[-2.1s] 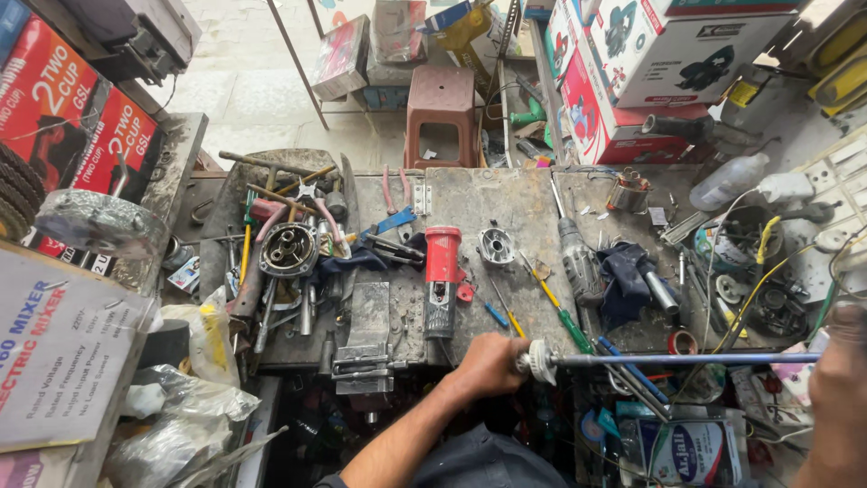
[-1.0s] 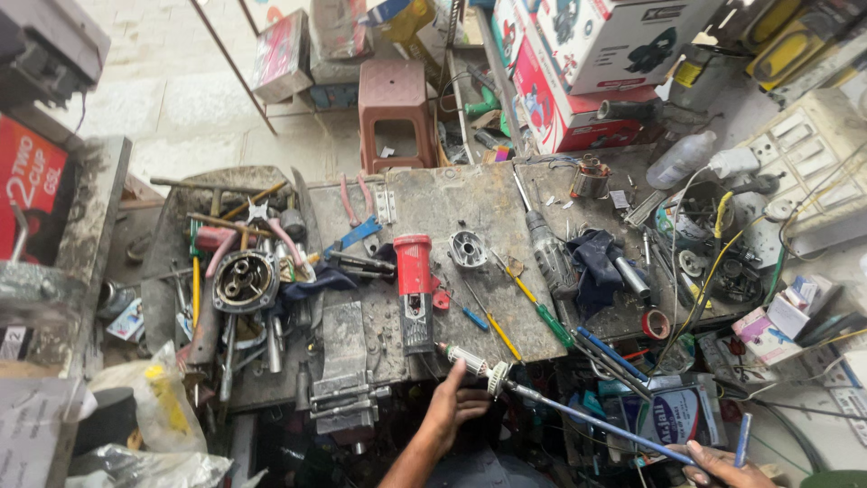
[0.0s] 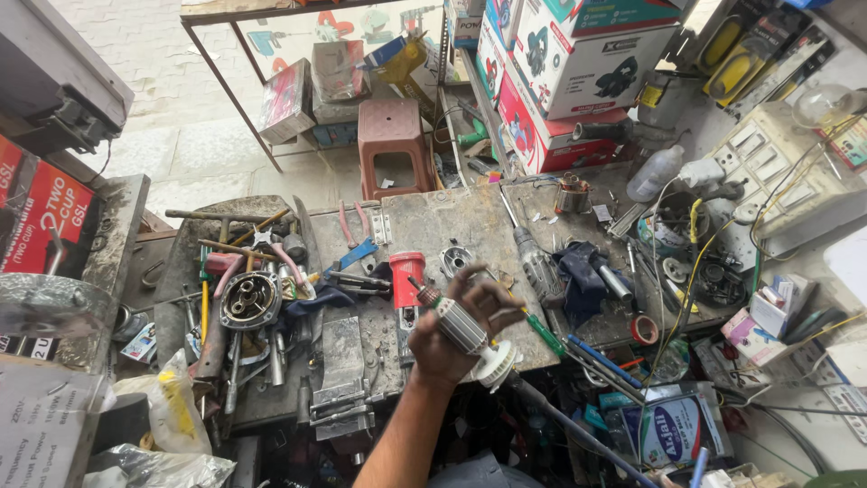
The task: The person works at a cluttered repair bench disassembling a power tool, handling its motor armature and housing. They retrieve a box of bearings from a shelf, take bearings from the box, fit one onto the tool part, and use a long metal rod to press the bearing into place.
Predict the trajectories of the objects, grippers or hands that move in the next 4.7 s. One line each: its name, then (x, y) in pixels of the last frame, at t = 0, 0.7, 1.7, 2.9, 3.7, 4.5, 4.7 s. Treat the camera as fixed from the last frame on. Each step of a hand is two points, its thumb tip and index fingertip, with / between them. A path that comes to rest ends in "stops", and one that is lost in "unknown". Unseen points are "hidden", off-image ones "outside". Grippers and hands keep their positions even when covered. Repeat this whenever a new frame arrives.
motor armature with white fan: (465, 329) (459, 323) (429, 308) (432, 316) (433, 320) stops
blue T-handle socket wrench: (591, 438) (551, 417) (543, 307) (490, 282) stops
left hand: (440, 320)/(476, 287) (453, 281)/(450, 294) (404, 280)/(422, 277) (418, 290)/(421, 290) (412, 295)/(419, 292) (414, 309)/(413, 302) (415, 306)/(417, 298)

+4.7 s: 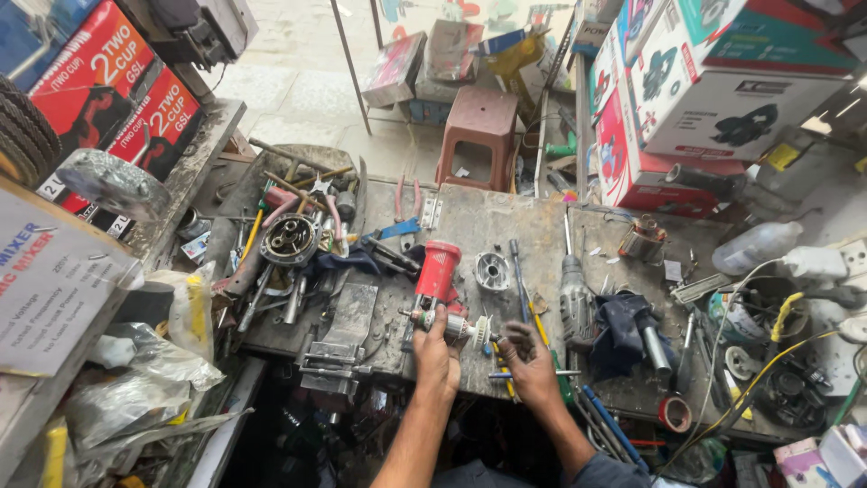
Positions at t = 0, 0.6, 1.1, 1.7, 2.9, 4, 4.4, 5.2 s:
motor armature with white fan: (455, 325) (459, 324) (449, 331) (455, 332) (443, 333) (455, 324) (451, 321) (424, 270)
small metal bearing puller: hidden hidden hidden hidden hidden (493, 347) (491, 346) (520, 321)
left hand: (440, 301)/(446, 294) (444, 300)/(447, 292) (432, 304)/(431, 300) (436, 305)/(437, 299) (420, 307)/(434, 307) (437, 288)/(452, 292) (427, 282)/(444, 284) (401, 231)/(411, 237)
right hand: (495, 339)/(500, 321) (498, 332)/(498, 328) (496, 329)/(499, 316) (489, 345)/(486, 334) (476, 364)/(491, 314) (474, 369)/(489, 324) (466, 364)/(484, 319) (490, 321)/(512, 293)

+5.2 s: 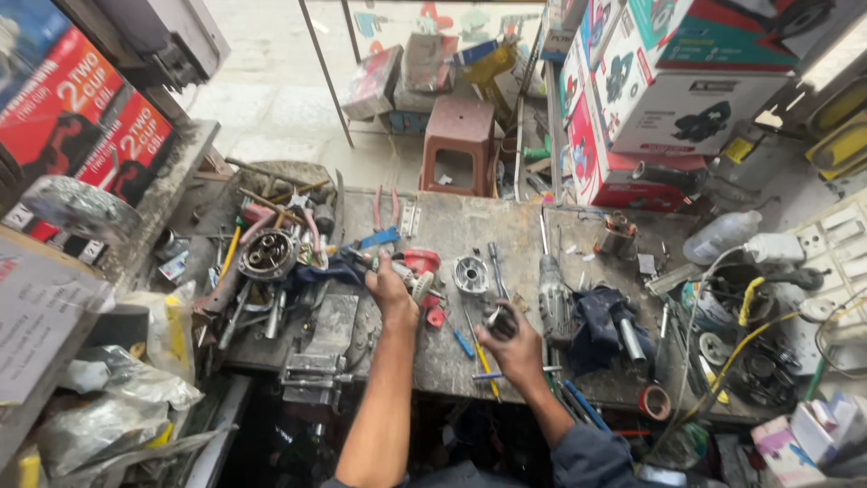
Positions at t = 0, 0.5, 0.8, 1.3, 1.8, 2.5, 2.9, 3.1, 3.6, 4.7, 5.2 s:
motor armature with white fan: (402, 277) (409, 315) (413, 325) (437, 346) (452, 359) (461, 364) (464, 365) (467, 365) (452, 351) (437, 323) (433, 321)
small metal bearing puller: (500, 321) (505, 318) (544, 339) (503, 370) (494, 367) (500, 363) (495, 366) (494, 364) (446, 324) stops
left hand: (378, 240)/(388, 245) (387, 279)/(398, 284) (399, 301)/(408, 296) (424, 321)/(426, 319) (442, 339)/(436, 335) (455, 349)/(464, 357) (460, 375)/(461, 337) (460, 376)/(469, 345) (458, 356)/(447, 337) (447, 360)/(433, 316) (445, 357)/(433, 314)
right hand: (470, 323)/(491, 294) (475, 324)/(497, 289) (518, 341)/(539, 307) (483, 387)/(504, 341) (468, 389)/(489, 338) (475, 378)/(487, 336) (475, 385)/(482, 334) (473, 383)/(478, 328) (518, 327)/(535, 296) (469, 325)/(477, 310) (474, 330)/(474, 315)

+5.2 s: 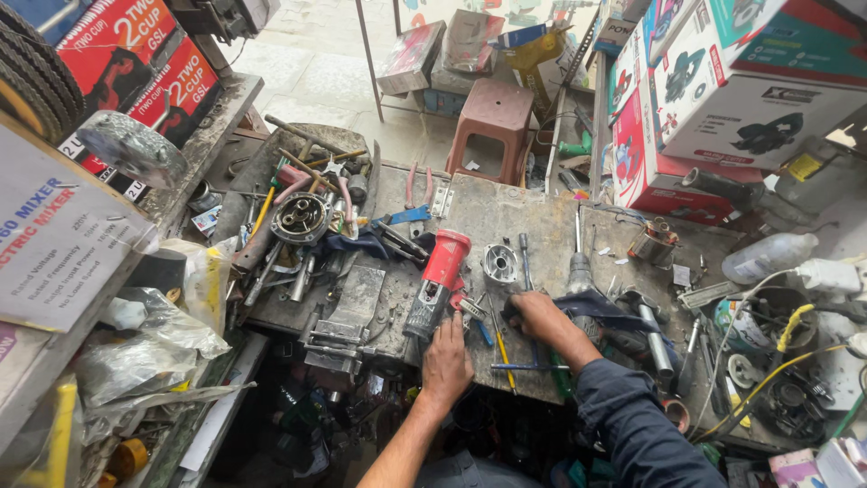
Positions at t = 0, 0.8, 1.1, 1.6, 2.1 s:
motor armature with white fan: (457, 306) (459, 308) (463, 317) (455, 328) (455, 328)
left hand: (466, 343)/(459, 299) (467, 343)/(458, 300) (467, 345)/(458, 299) (473, 353)/(453, 305) (445, 385)/(434, 351)
right hand: (498, 320)/(500, 305) (520, 272)/(521, 271) (550, 261)/(551, 269) (542, 301)/(567, 289) (554, 295)/(560, 297)

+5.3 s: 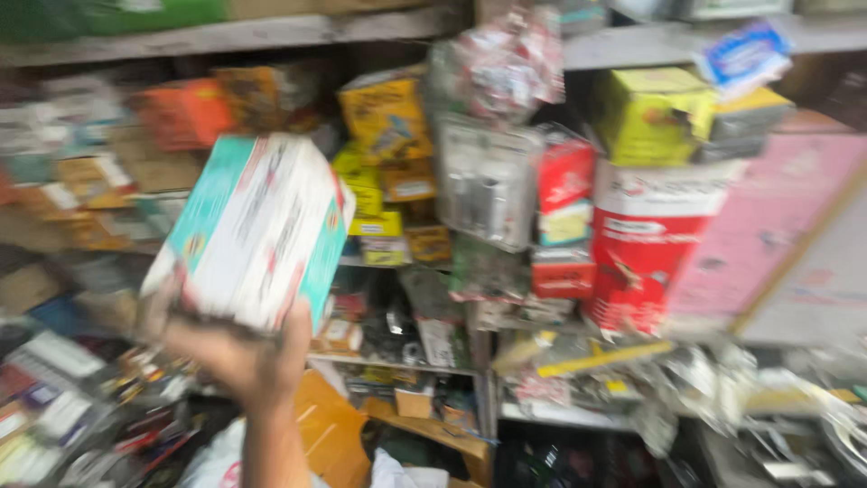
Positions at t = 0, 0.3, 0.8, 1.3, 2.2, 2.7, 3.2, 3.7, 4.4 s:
white and teal cardboard bearing box: (253, 237) (607, 480) outside outside outside outside outside outside outside
left hand: (296, 291)/(184, 285) outside/(542, 436) outside outside outside outside outside outside outside
right hand: (697, 460)/(724, 439) outside outside outside outside outside outside outside outside

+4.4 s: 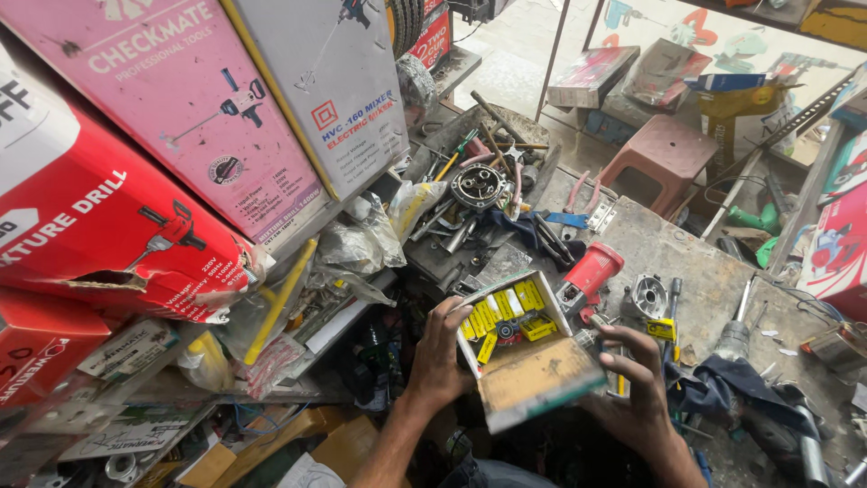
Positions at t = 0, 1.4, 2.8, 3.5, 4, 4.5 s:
white and teal cardboard bearing box: (518, 339) (515, 319) outside hidden hidden hidden
left hand: (489, 360)/(467, 305) (498, 362)/(455, 297) outside unknown
right hand: (570, 386)/(603, 353) (533, 271)/(535, 273) unknown

